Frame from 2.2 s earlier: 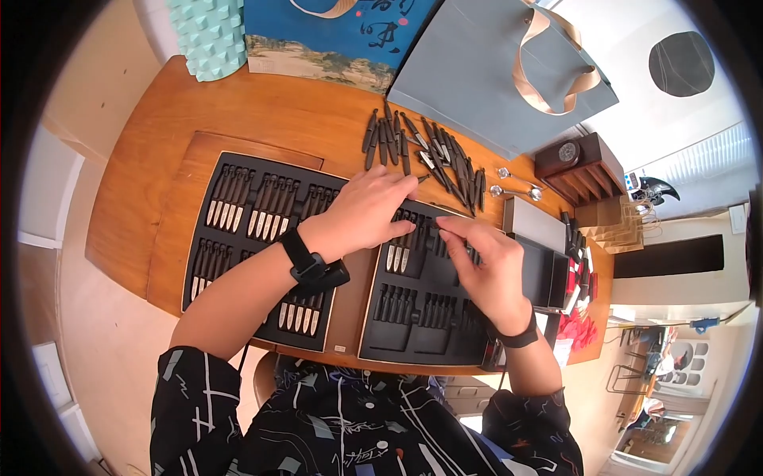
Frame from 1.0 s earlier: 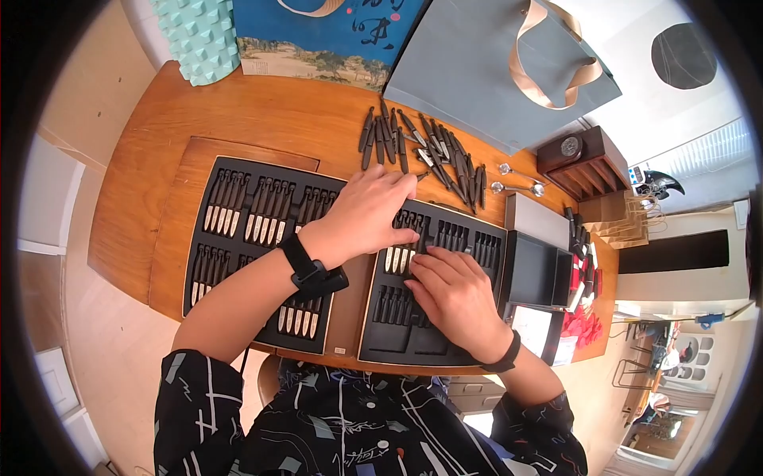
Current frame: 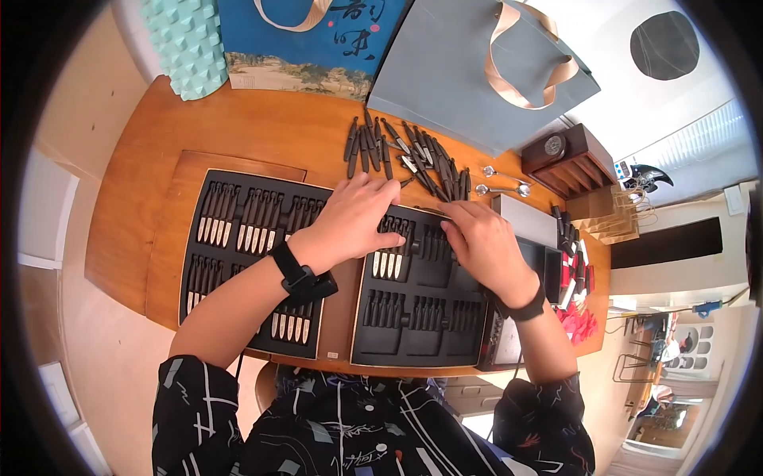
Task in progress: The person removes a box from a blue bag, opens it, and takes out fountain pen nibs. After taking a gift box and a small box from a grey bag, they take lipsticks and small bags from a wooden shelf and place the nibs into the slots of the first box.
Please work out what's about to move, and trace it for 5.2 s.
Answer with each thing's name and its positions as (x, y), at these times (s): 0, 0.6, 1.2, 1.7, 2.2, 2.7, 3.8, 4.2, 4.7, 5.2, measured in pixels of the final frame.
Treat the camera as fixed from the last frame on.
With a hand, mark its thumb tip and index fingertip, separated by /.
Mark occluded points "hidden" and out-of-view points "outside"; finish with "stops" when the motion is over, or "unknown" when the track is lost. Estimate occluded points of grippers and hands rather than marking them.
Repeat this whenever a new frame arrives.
black and silver pen nib: (432, 211) (440, 211) (441, 210) (440, 225) (410, 244) (417, 246) (407, 255) stops
black and silver pen nib: (404, 183) (404, 183) (404, 183) (404, 183) (404, 183) (404, 183) (404, 183) (411, 182) (444, 200) (440, 263)
left hand: (396, 241)/(390, 205) (397, 240)/(389, 205) (397, 241)/(389, 206) (397, 241)/(389, 206) (396, 241)/(389, 205) (394, 245)/(416, 232) (393, 252)/(416, 240) (406, 192)/(403, 180) (456, 191)/(451, 183) (452, 241)/(436, 243)
right hand: (448, 227)/(445, 211) (445, 223)/(444, 210) (466, 221)/(458, 208) (439, 234)/(439, 222) (418, 268)/(418, 245) (424, 264)/(427, 253) (398, 306)/(417, 283) (394, 310)/(418, 284) (452, 301)/(459, 280) (449, 315)/(448, 298)

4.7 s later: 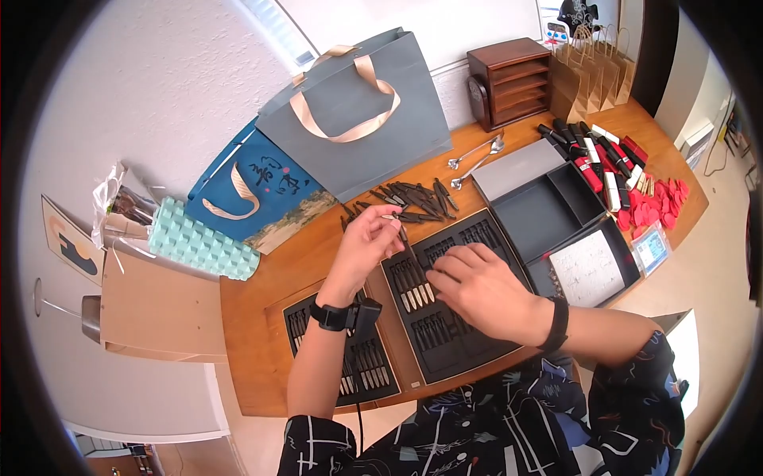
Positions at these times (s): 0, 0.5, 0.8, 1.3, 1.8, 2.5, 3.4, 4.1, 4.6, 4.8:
black and silver pen nib: (402, 231) (426, 277) (430, 268) (435, 266) (436, 269) stops
black and silver pen nib: hidden hidden hidden hidden hidden hidden (397, 215) (430, 267) (443, 260) (439, 259)
left hand: (399, 221)/(401, 214) (429, 253)/(427, 261) (425, 253)/(424, 258) (409, 265)/(423, 249) (411, 283)/(429, 260) (414, 287)/(428, 262) (399, 227)/(399, 221) (425, 268)/(425, 275) (409, 241)/(416, 229) (409, 256)/(422, 240)
right hand: (449, 299)/(439, 281) (453, 312)/(441, 299) (458, 299)/(452, 288) (461, 292)/(455, 285) (459, 299)/(453, 293) (453, 314)/(460, 301) (454, 319)/(464, 303) (461, 286)/(434, 265) (465, 275)/(450, 258) (460, 275)/(447, 257)

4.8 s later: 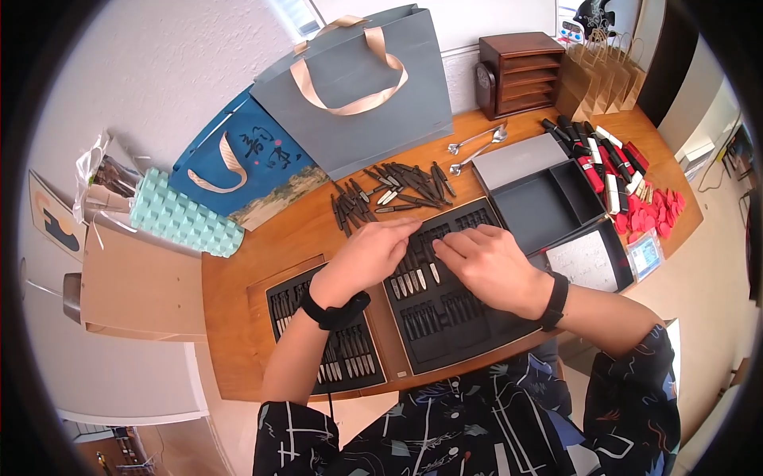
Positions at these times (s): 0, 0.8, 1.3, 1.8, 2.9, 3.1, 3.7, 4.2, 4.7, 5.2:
black and silver pen nib: hidden (393, 207) (393, 207) (393, 207) (400, 198) (399, 212) (439, 263) (444, 251) stops
left hand: (404, 241)/(418, 225) (401, 264)/(426, 238) (404, 273)/(427, 245) (406, 274)/(427, 246) (399, 208)/(398, 197) (399, 209)/(395, 193) (443, 254)/(435, 246) (419, 248)/(417, 225) (409, 262)/(426, 227) (410, 269)/(436, 235)
right hand: (457, 264)/(445, 244) (458, 277)/(443, 258) (462, 290)/(452, 278) (459, 297)/(459, 288) (446, 309)/(464, 297) (446, 311)/(464, 297) (471, 302)/(463, 289) (475, 283)/(458, 257) (471, 274)/(451, 247) (471, 282)/(459, 267)

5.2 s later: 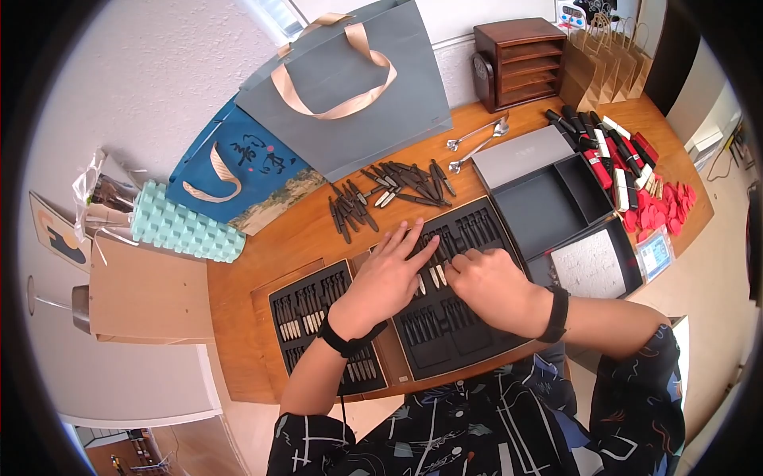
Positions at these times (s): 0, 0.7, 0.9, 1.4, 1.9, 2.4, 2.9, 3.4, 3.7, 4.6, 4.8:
black and silver pen nib: hidden hidden hidden (425, 199) (422, 196) (410, 236) (445, 251) (449, 256) (449, 253) (448, 259) (447, 259)
left hand: (408, 274)/(435, 238) (412, 276)/(433, 239) (410, 275)/(433, 239) (415, 204)/(422, 194) (414, 205)/(414, 196) (403, 227)/(404, 206) (435, 245)/(437, 227) (421, 235)/(422, 219) (426, 228)/(419, 214) (449, 246)/(430, 219) (449, 245)/(430, 218)
right hand: (471, 288)/(459, 272) (455, 304)/(470, 292) (452, 306)/(470, 293) (452, 309)/(473, 297) (452, 311)/(475, 298) (475, 289)/(467, 272) (475, 292)/(472, 282) (474, 291)/(462, 273) (476, 282)/(462, 263) (480, 286)/(474, 279) (479, 286)/(474, 278)

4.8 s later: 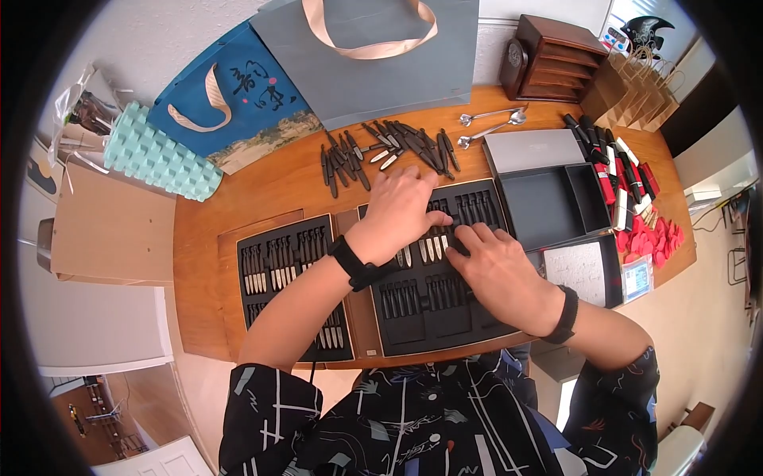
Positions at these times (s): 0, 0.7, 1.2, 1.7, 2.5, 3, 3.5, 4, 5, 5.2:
black and silver pen nib: hidden (397, 158) (395, 153) (412, 192) (461, 222) (450, 229) stops
left hand: (445, 220)/(431, 188) (407, 166)/(393, 159) (387, 164)/(383, 163) (404, 201)/(401, 183) (428, 200)/(419, 184) (441, 209)/(419, 191) (443, 216)/(418, 193) (440, 216)/(420, 186) (452, 219)/(421, 195) (452, 218)/(422, 196)
right hand: (472, 269)/(468, 259) (476, 277)/(461, 254) (489, 274)/(483, 263) (473, 256)/(464, 240) (476, 234)/(469, 223) (471, 254)/(464, 246) (468, 269)/(464, 266) (469, 273)/(469, 267) (453, 286)/(460, 257) (451, 287)/(457, 256)

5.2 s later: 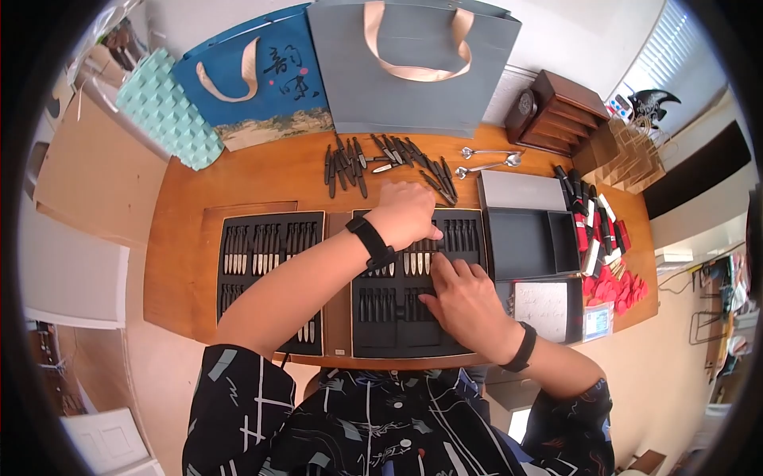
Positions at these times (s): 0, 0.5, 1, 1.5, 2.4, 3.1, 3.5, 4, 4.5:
black and silver pen nib: (327, 165) (327, 165) (327, 165) (331, 173) (424, 218) (448, 238) (447, 245) stops
black and silver pen nib: hidden hidden hidden hidden (335, 187) (335, 187) (335, 187) (335, 187) (358, 197)
left hand: (439, 238)/(415, 213) (438, 237)/(416, 209) (433, 235)/(412, 210) (337, 159)/(321, 156) (432, 199)/(426, 193) (438, 239)/(435, 238) (419, 260)/(444, 234) (421, 264)/(442, 235) (359, 192)/(372, 170)
right hand: (428, 300)/(439, 273) (415, 315)/(436, 272) (416, 313)/(435, 270) (415, 313)/(435, 270) (441, 293)/(446, 256) (463, 268)/(459, 259) (461, 275)/(455, 265) (446, 291)/(453, 274) (444, 298)/(453, 272)

